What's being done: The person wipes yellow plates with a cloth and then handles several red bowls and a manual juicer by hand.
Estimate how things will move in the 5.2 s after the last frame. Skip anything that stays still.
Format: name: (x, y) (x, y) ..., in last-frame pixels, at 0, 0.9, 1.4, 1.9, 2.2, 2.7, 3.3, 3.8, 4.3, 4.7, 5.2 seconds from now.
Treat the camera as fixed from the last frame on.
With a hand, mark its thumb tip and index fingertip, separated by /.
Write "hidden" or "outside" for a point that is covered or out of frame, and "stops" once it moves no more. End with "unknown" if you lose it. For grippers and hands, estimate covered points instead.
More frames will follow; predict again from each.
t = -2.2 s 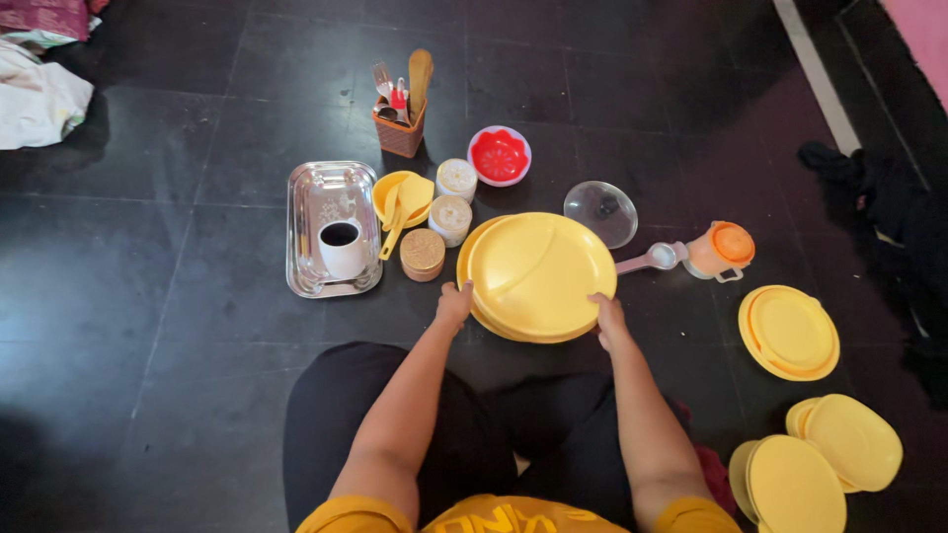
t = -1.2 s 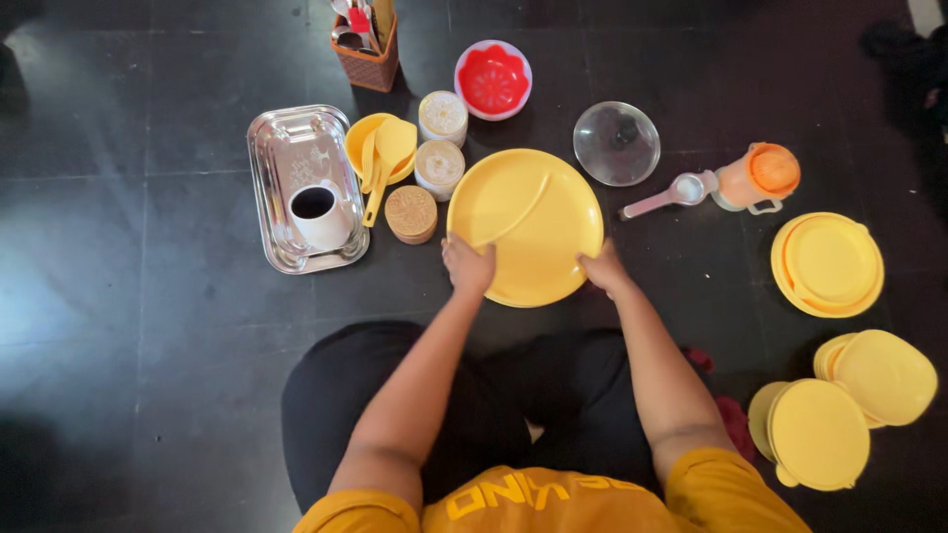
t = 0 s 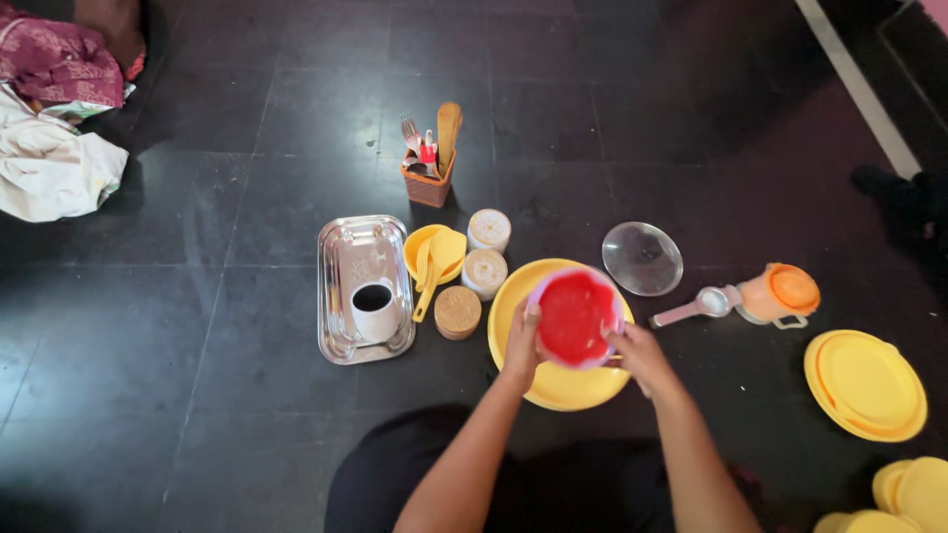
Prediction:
stack of red scalloped bowls: (576, 317) (551, 321) (574, 335) (519, 307) (570, 337) (514, 307) (581, 340) (518, 307) (541, 320) (579, 359) (582, 338)
red scalloped bowl: hidden (574, 341) (570, 336) (566, 332) (565, 334) (563, 339) (569, 340) (574, 341) (617, 305) hidden hidden
left hand: (539, 308)/(532, 296) (507, 314)/(496, 295) (528, 313)/(522, 307) (473, 311)/(469, 294) (523, 315)/(514, 302) (471, 309)/(463, 296) (536, 319)/(537, 304) (474, 313)/(466, 300) (494, 313)/(496, 302) (514, 317)/(525, 317) (531, 327)/(530, 309)
right hand: (607, 331)/(604, 327) (604, 318)/(601, 314) (606, 328)/(603, 327) (603, 335)/(609, 325) (590, 328)/(593, 319) (619, 324)/(620, 319) (594, 327)/(596, 321) (600, 336)/(620, 317) (629, 317)/(622, 311) (590, 331)/(588, 319) (618, 313)/(578, 309)

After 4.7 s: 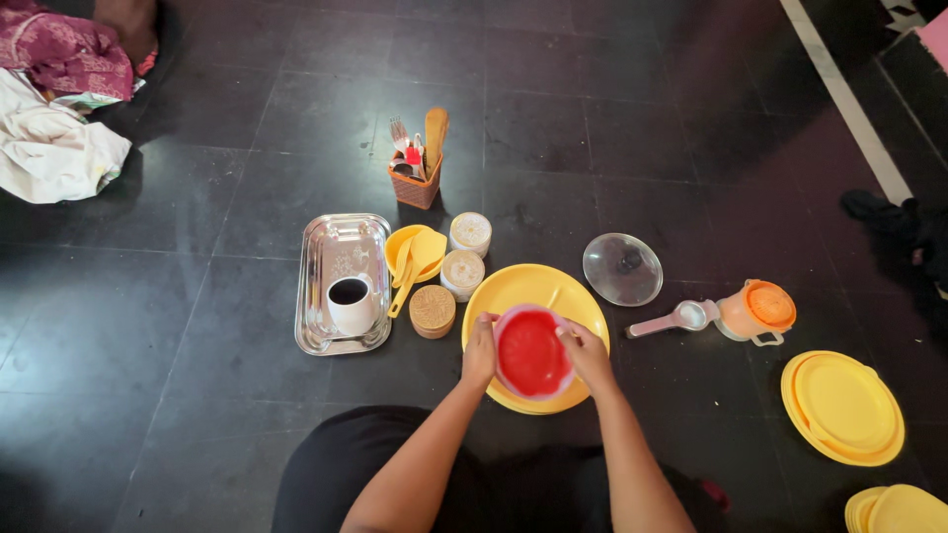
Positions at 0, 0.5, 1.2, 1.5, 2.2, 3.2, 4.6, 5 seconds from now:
stack of red scalloped bowls: (533, 352) (534, 331) (517, 328) (530, 330) (533, 331) (535, 334) (501, 314) (501, 313)
red scalloped bowl: hidden hidden (599, 308) hidden hidden hidden (587, 293) (572, 336)
left hand: (482, 314)/(496, 316) (501, 325)/(501, 308) (485, 314)/(482, 304) (485, 310)/(497, 300) (501, 328)/(500, 310) (500, 327)/(498, 305) (464, 306)/(468, 301) (456, 312)/(470, 299)
right hand: (560, 332)/(560, 321) (583, 313)/(547, 308) (627, 309)/(617, 296) (570, 325)/(562, 315) (581, 321)/(572, 310) (587, 315)/(563, 311) (600, 322)/(602, 315) (584, 338)/(602, 317)

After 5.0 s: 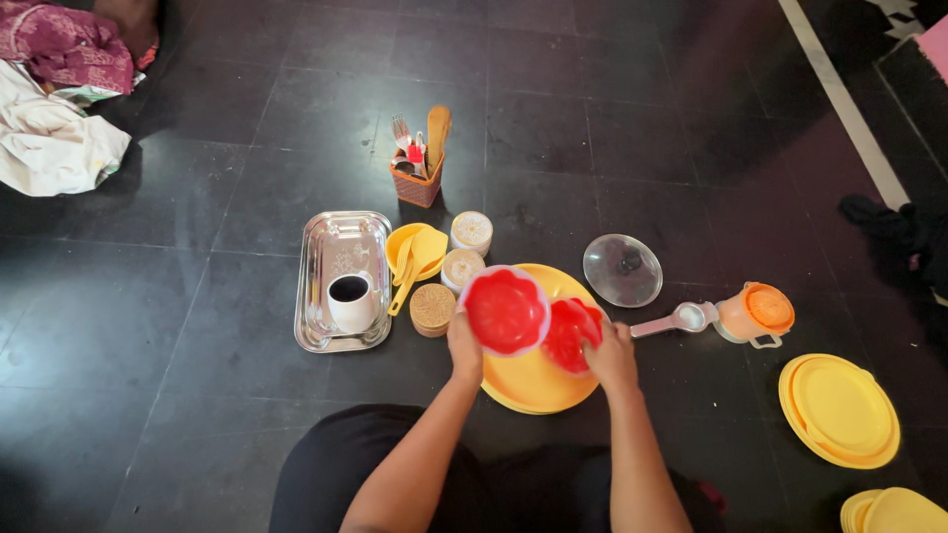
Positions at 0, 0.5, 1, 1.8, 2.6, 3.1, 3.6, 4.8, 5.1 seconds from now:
stack of red scalloped bowls: (504, 309) (531, 323) (500, 307) (523, 316) (500, 311) (549, 344) (532, 340) (523, 329) (515, 312)
red scalloped bowl: (573, 335) (588, 331) (577, 334) (547, 353) (547, 353) hidden hidden hidden (570, 317)
left hand: (459, 309)/(472, 295) (497, 313)/(496, 301) (462, 307)/(468, 299) (487, 312)/(480, 294) (471, 314)/(466, 293) (508, 329)/(494, 313) (501, 323)/(495, 314) (513, 326)/(520, 323) (526, 348)/(519, 337)
right hand: (586, 336)/(604, 316) (571, 324)/(576, 327) (596, 339)/(614, 328) (579, 324)/(592, 315) (578, 319)/(578, 309) (578, 332)/(600, 319) (555, 335)/(564, 320) (529, 343)/(543, 309) (594, 316)/(596, 306)

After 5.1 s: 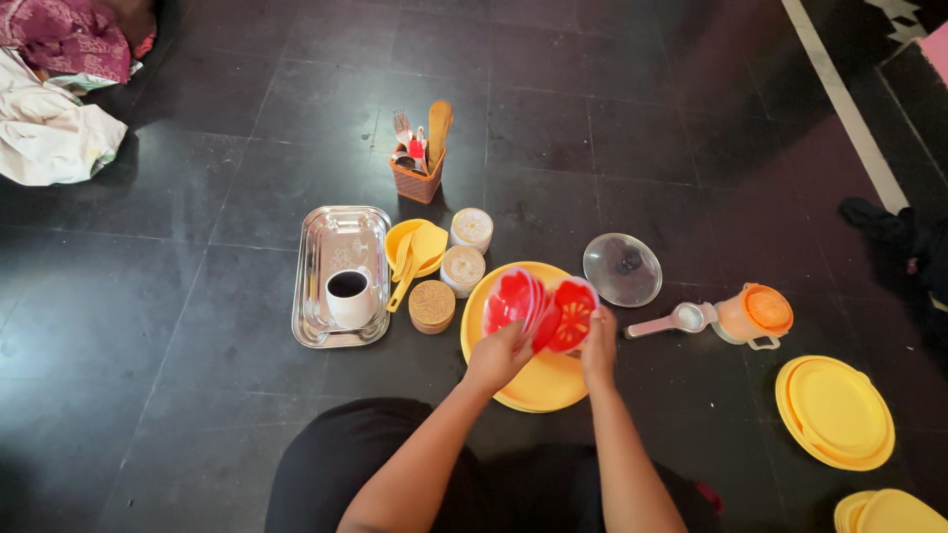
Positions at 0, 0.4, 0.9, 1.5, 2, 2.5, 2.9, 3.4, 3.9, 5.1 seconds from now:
stack of red scalloped bowls: (515, 308) (535, 329) (553, 357) (528, 327) (527, 328) (533, 330) (535, 337) (527, 319) (535, 331) (514, 316)
red scalloped bowl: (570, 314) (650, 298) (556, 342) hidden hidden hidden hidden hidden hidden hidden
left hand: (526, 344)/(519, 332) (524, 375)/(538, 362) (515, 339)/(503, 335) (492, 331)/(484, 306) (496, 332)/(483, 300) (497, 328)/(491, 304) (497, 326)/(500, 307) (490, 316)/(483, 304) (489, 321)/(487, 319) (490, 308)/(499, 307)
right hand: (594, 313)/(597, 303) (662, 324)/(671, 307) (577, 344)/(586, 327) (577, 317)/(565, 311) (575, 317)/(563, 313) (568, 317)/(559, 314) (586, 311)/(554, 311) (580, 319)/(563, 315) (584, 323)/(581, 314) (535, 349)/(542, 304)

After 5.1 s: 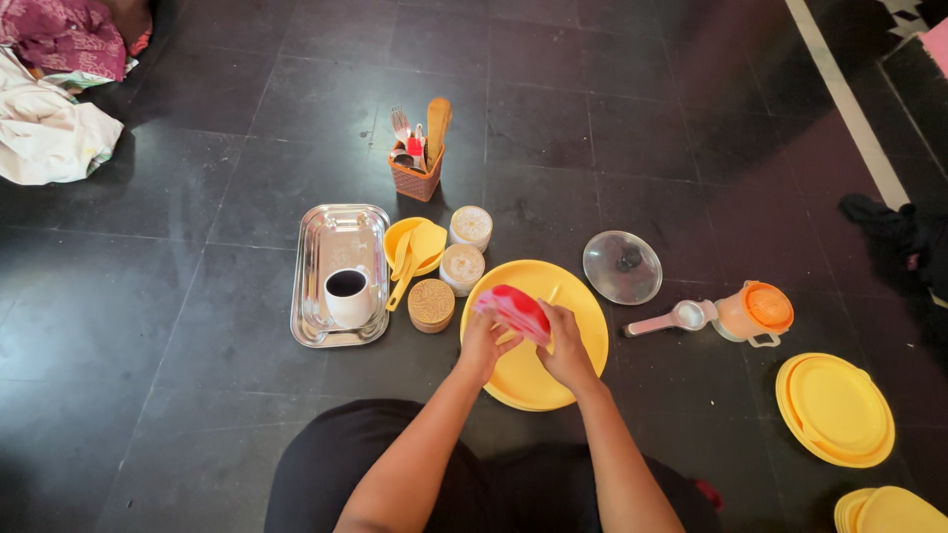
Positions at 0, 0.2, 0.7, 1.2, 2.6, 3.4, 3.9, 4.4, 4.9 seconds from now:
stack of red scalloped bowls: (514, 314) (514, 317) (536, 322) (531, 308) (475, 280) (506, 318) (501, 290) (501, 310) (493, 303)
red scalloped bowl: hidden hidden hidden (528, 365) (522, 342) (580, 316) (596, 292) (599, 291) (608, 290)
left hand: (489, 306)/(499, 305) (503, 313)/(509, 306) (515, 324)/(524, 313) (487, 314)/(496, 303) (472, 294)/(471, 289) (527, 347)/(517, 337) (507, 328)/(517, 303) (526, 384)/(521, 352) (524, 343)/(519, 338)
right hand: (535, 347)/(542, 302) (523, 350)/(543, 311) (570, 316)/(568, 302) (558, 330)/(553, 318) (506, 402)/(516, 362) (564, 341)/(563, 334) (592, 317)/(596, 314) (599, 316)/(599, 313) (606, 314)/(605, 310)

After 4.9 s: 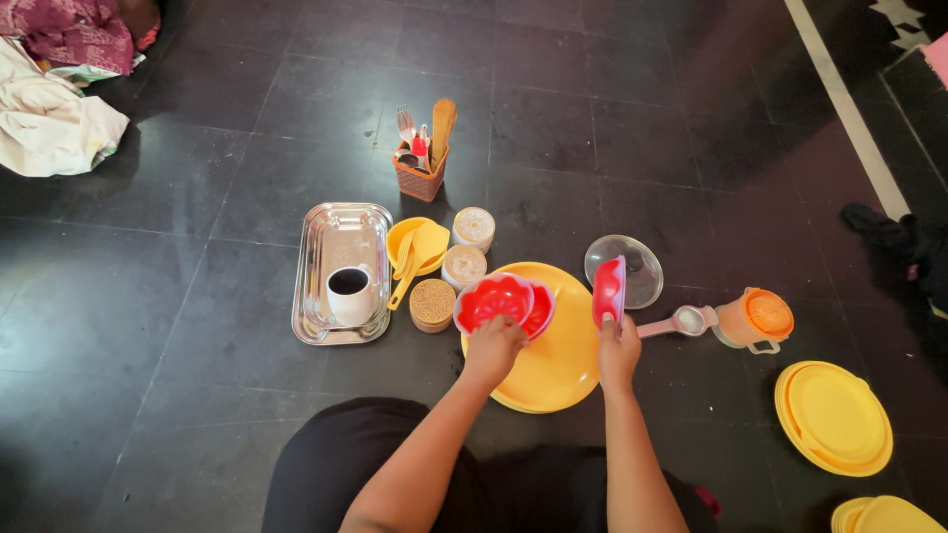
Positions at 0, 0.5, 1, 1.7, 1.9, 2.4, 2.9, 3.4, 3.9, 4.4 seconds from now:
stack of red scalloped bowls: (495, 303) (451, 277) (489, 286) (519, 326) (516, 312) stops
red scalloped bowl: (609, 292) (536, 311) (572, 302) hidden hidden hidden hidden hidden hidden hidden
round glass lid: (625, 271) (625, 271) (625, 271) (625, 271) (625, 271) (625, 271) (624, 273) (583, 252) stops
metal lemon squeezer: (680, 323) (680, 323) (680, 323) (680, 323) (680, 323) (680, 323) (680, 323) (680, 323) (689, 358) (533, 348)
left hand: (525, 343)/(520, 338) (419, 292)/(426, 285) (502, 319)/(499, 308) (484, 309)/(476, 303) (494, 317)/(479, 304) (492, 327)/(471, 310) (493, 325)/(470, 306) (493, 322)/(470, 301) (494, 318)/(473, 291) (531, 321)/(523, 301)
right hand: (607, 315)/(606, 312) (539, 346)/(538, 337) (565, 331)/(570, 324) (513, 374)/(515, 352) (510, 360)/(511, 342) (600, 307)/(607, 295) (617, 278)/(621, 263) (634, 286)/(642, 276) (665, 355)/(669, 358) (546, 373)/(549, 356)

